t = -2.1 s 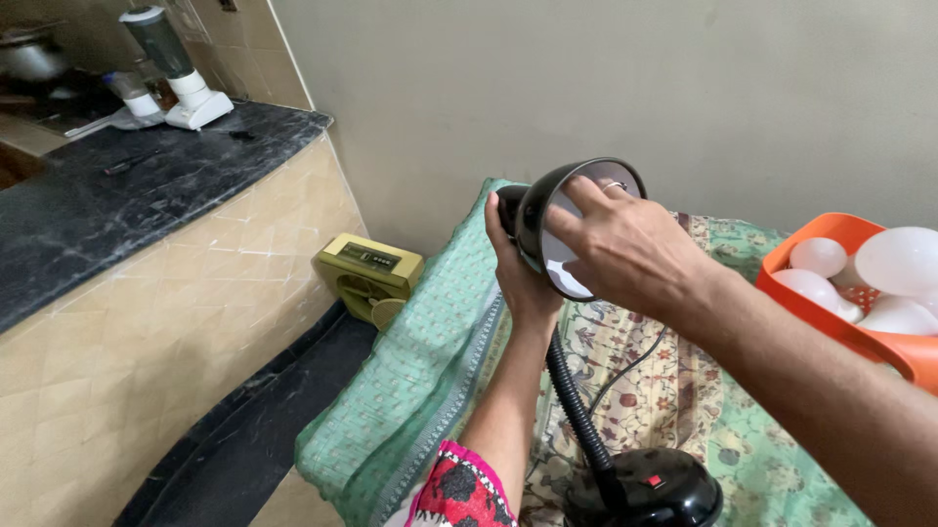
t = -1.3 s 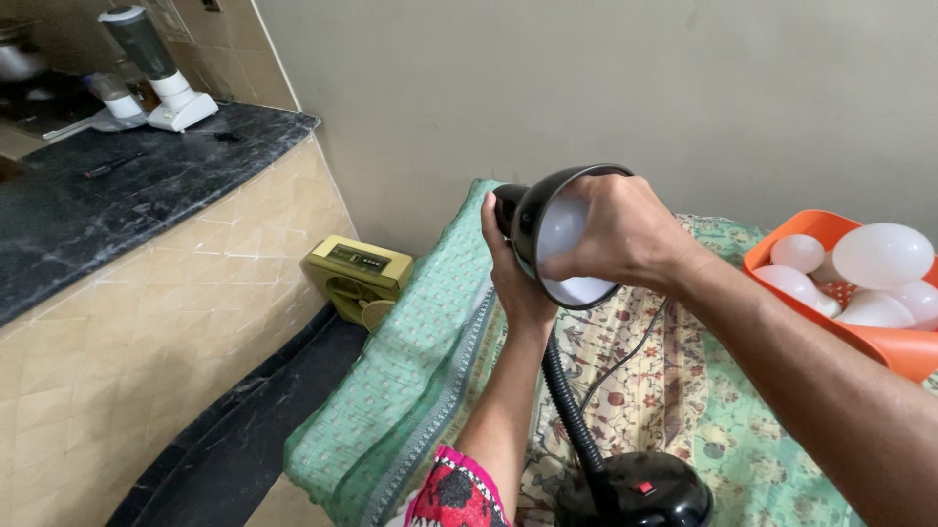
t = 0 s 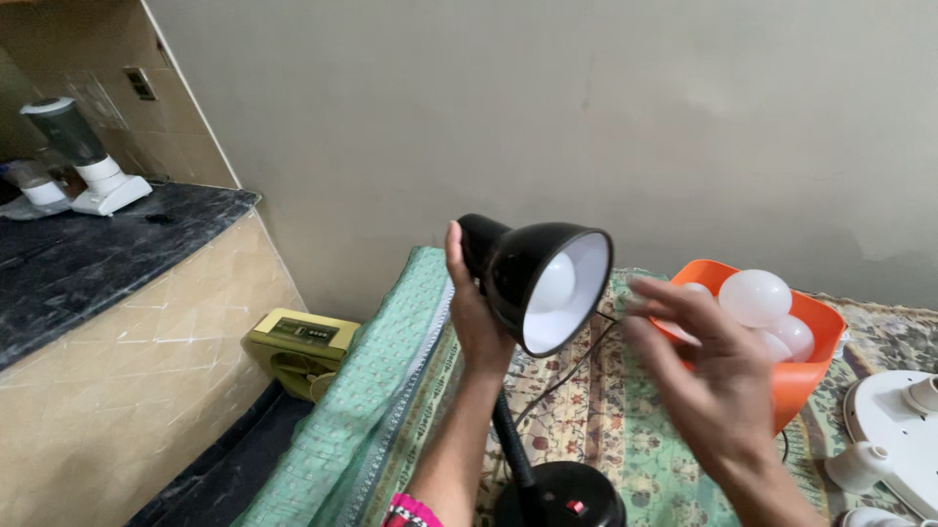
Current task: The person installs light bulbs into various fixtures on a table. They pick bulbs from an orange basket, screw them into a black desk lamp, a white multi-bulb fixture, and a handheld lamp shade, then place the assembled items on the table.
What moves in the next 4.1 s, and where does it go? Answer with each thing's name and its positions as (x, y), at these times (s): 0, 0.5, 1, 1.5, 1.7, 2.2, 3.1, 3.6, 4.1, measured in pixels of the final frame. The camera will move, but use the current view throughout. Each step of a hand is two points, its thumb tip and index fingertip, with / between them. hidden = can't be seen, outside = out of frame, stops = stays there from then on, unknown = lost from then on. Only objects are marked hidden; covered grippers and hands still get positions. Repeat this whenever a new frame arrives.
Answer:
black desk lamp: (513, 307) (467, 312) (445, 221) (424, 206) (432, 202) (488, 205) (499, 201) (481, 206) (481, 206)
orange plastic basket: (755, 337) (755, 337) (755, 337) (775, 326) (777, 326) (777, 326) (777, 326) (776, 333) (790, 306)
black power cord: (575, 366) (575, 366) (575, 366) (575, 366) (575, 366) (575, 366) (575, 366) (575, 366) (671, 410)
left hand: (456, 254)/(483, 235) (467, 331)/(463, 326) (420, 251)/(415, 248) (404, 238)/(393, 232) (412, 238)/(402, 231) (455, 215)/(443, 192) (473, 211)/(462, 181) (637, 400)/(638, 396) (669, 463)/(677, 471)
right hand: (623, 335)/(635, 288) (613, 445)/(628, 417) (694, 364)/(695, 325) (761, 367)/(749, 358) (690, 382)/(689, 369) (537, 230)/(595, 155) (535, 282)/(567, 238) (747, 391)/(750, 359) (772, 363)/(761, 345)

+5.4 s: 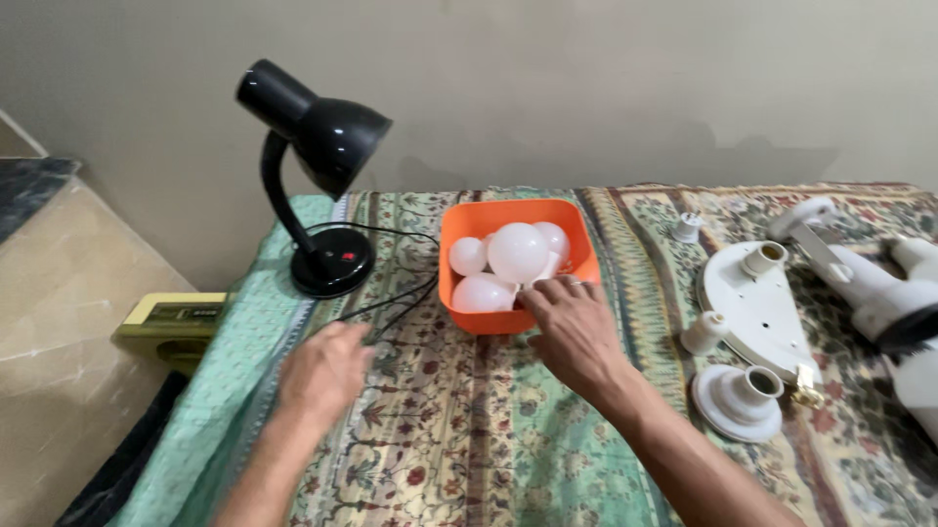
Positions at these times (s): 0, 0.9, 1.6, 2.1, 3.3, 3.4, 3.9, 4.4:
white round-base bulb holder: (739, 400) (582, 385) (446, 383) (444, 373) (451, 375) (457, 375) (470, 387) (442, 378)
large white LED bulb: (517, 253) (517, 253) (509, 246) (513, 248) (573, 248) (551, 288) (489, 340) (512, 336)
left hand: (369, 352)/(364, 332) (603, 419)/(572, 339) (476, 392)/(457, 359) (473, 381)/(449, 345) (478, 378)/(458, 351) (485, 378)/(465, 349) (496, 381)/(477, 346) (474, 386)/(452, 357)
right hand: (537, 338)/(529, 299) (578, 389)/(572, 323) (497, 280)/(516, 213) (499, 276)/(518, 214) (598, 271)/(605, 201) (583, 325)/(567, 233) (515, 379)/(470, 292) (525, 358)/(523, 268)

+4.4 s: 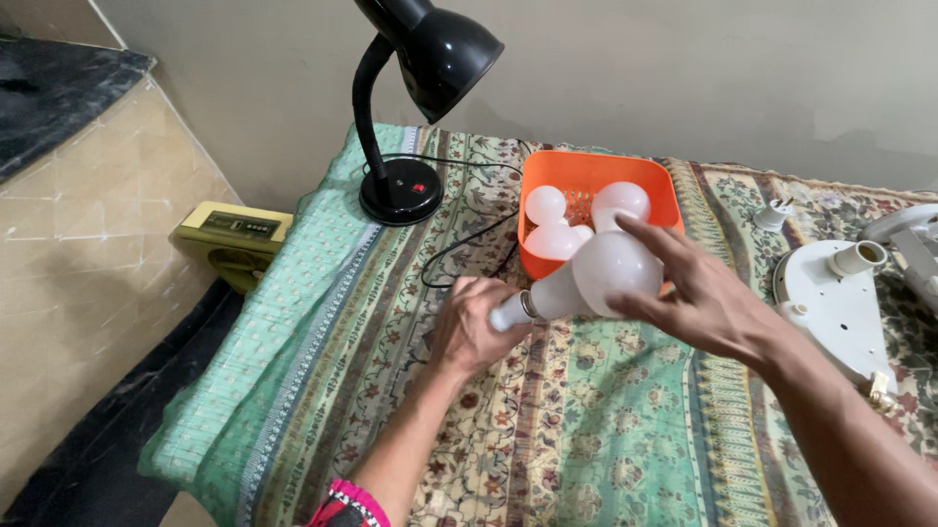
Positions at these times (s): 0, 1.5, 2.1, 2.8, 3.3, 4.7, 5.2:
white round-base bulb holder: (510, 313) (525, 319) (517, 317) (545, 331) (546, 339) (539, 321) (555, 334)
large white LED bulb: (601, 278) (621, 312) (606, 290) (639, 355) (638, 367) (639, 263) (651, 257)
left hand: (530, 331)/(512, 300) (532, 335)/(539, 297) (539, 338)/(532, 294) (541, 349)/(555, 310) (549, 352)/(557, 323) (568, 335)/(556, 291) (587, 338)/(576, 293)
right hand: (613, 302)/(619, 214) (646, 338)/(660, 260) (634, 341)/(656, 236) (583, 346)/(600, 335) (586, 373)/(595, 351) (609, 315)/(600, 278) (602, 306)/(614, 262)

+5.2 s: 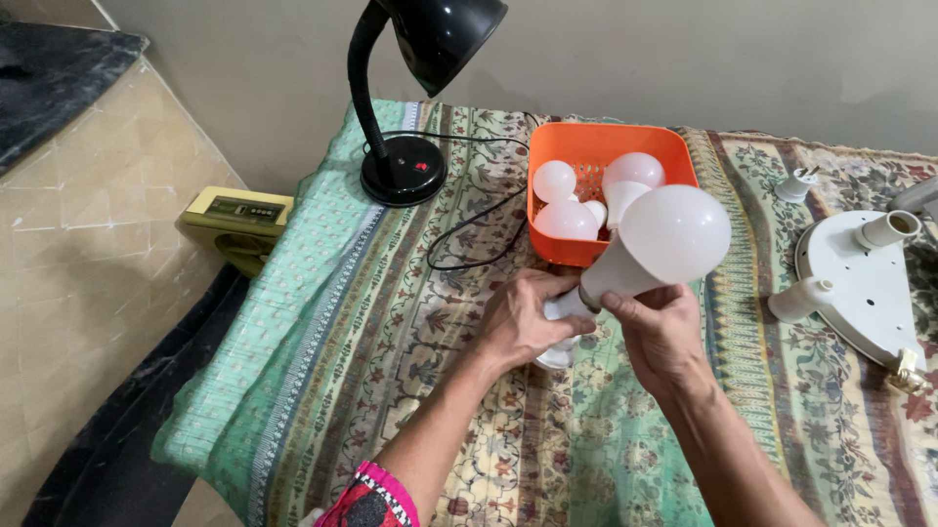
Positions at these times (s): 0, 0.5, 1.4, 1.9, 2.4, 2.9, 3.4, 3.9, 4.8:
white round-base bulb holder: (560, 325) (569, 335) (576, 349) (578, 348) (578, 359) (579, 353) (574, 336) (565, 312) (591, 341)
large white LED bulb: (660, 244) (667, 235) (677, 246) (669, 241) (662, 235) (682, 248) (692, 232) (707, 215) (751, 247)
left hand: (593, 329)/(582, 282) (605, 330)/(593, 297) (607, 341)/(605, 308) (606, 339)/(601, 311) (602, 332)/(609, 311) (607, 342)/(601, 305) (524, 275)/(572, 291) (551, 296)/(521, 252) (594, 319)/(572, 293)
right hand: (608, 297)/(621, 249) (609, 298)/(633, 248) (639, 302)/(627, 251) (629, 299)/(635, 253) (650, 293)/(639, 249) (638, 303)/(647, 252) (644, 286)/(659, 241) (583, 302)/(616, 255) (653, 288)/(660, 249)

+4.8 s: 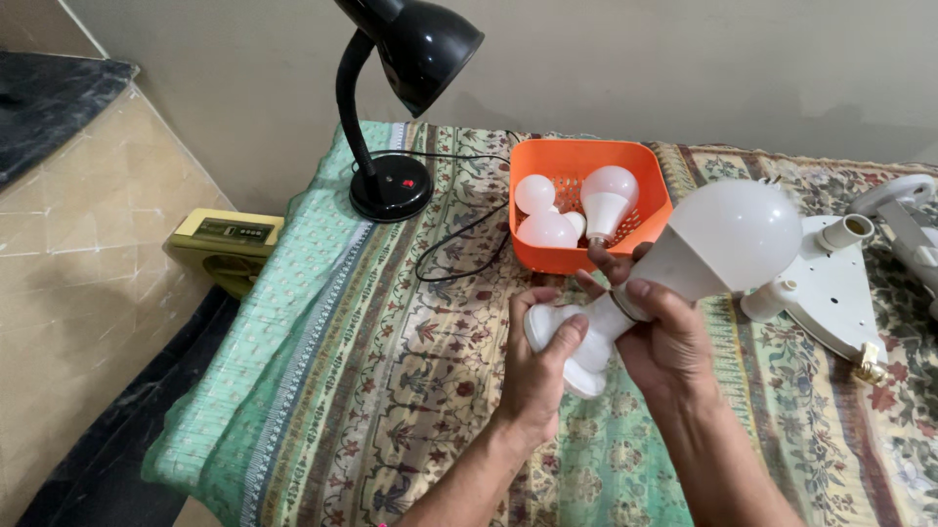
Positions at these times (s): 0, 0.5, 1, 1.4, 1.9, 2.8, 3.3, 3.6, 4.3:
white round-base bulb holder: (577, 343) (462, 304) (365, 259) (367, 268) (353, 263) stops
large white LED bulb: (718, 246) (551, 211) (362, 192) (355, 193) (325, 192) stops
small white socket adapter: (768, 299) (768, 299) (768, 299) (768, 299) (768, 299) (768, 299) (753, 314) (762, 294) (536, 305)
left hand: (579, 320)/(558, 297) (467, 298)/(422, 250) (370, 286)/(342, 256) (371, 289)/(346, 252) (395, 309)/(371, 265) (688, 425)/(679, 381) (702, 430)/(682, 389) (702, 368)/(679, 334) (559, 320)/(540, 288)
right hand: (633, 288)/(639, 252) (486, 291)/(505, 246) (353, 248)/(357, 216) (353, 251)/(367, 229) (406, 303)/(423, 271) (787, 334)/(811, 286) (749, 320)/(759, 290) (777, 299)/(760, 279) (630, 251)/(627, 237)

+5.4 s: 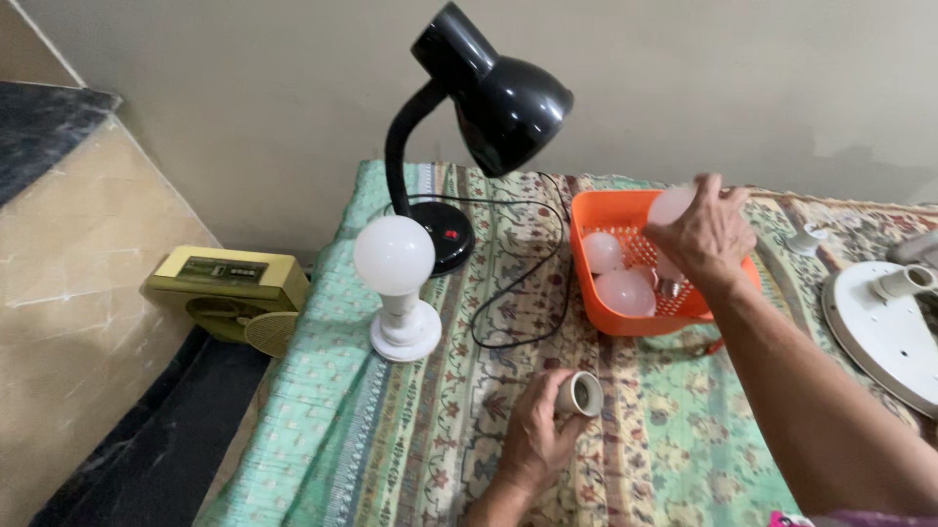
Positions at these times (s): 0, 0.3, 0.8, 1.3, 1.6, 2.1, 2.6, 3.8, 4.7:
small white socket adapter: (577, 395) (573, 385) (646, 361) (666, 371) (661, 373) (660, 378) (647, 372) (621, 370) (635, 372)
large white LED bulb: (674, 222) (767, 215) (827, 296) (797, 348) (808, 359) (770, 349) (769, 348) (763, 365) (769, 357)
left hand: (592, 412)/(573, 370) (590, 400)/(567, 361) (665, 383)/(647, 340) (697, 395)/(676, 346) (691, 399)/(671, 347) (692, 405)/(671, 350) (677, 403)/(655, 351) (626, 365)/(616, 348) (647, 379)/(629, 351)
right hand: (650, 236)/(705, 181) (753, 219)/(829, 186) (837, 335)/(866, 245) (802, 410)/(830, 286) (861, 420)/(844, 279) (792, 384)/(802, 276) (803, 379)/(799, 267) (790, 430)/(786, 307) (803, 415)/(784, 295)

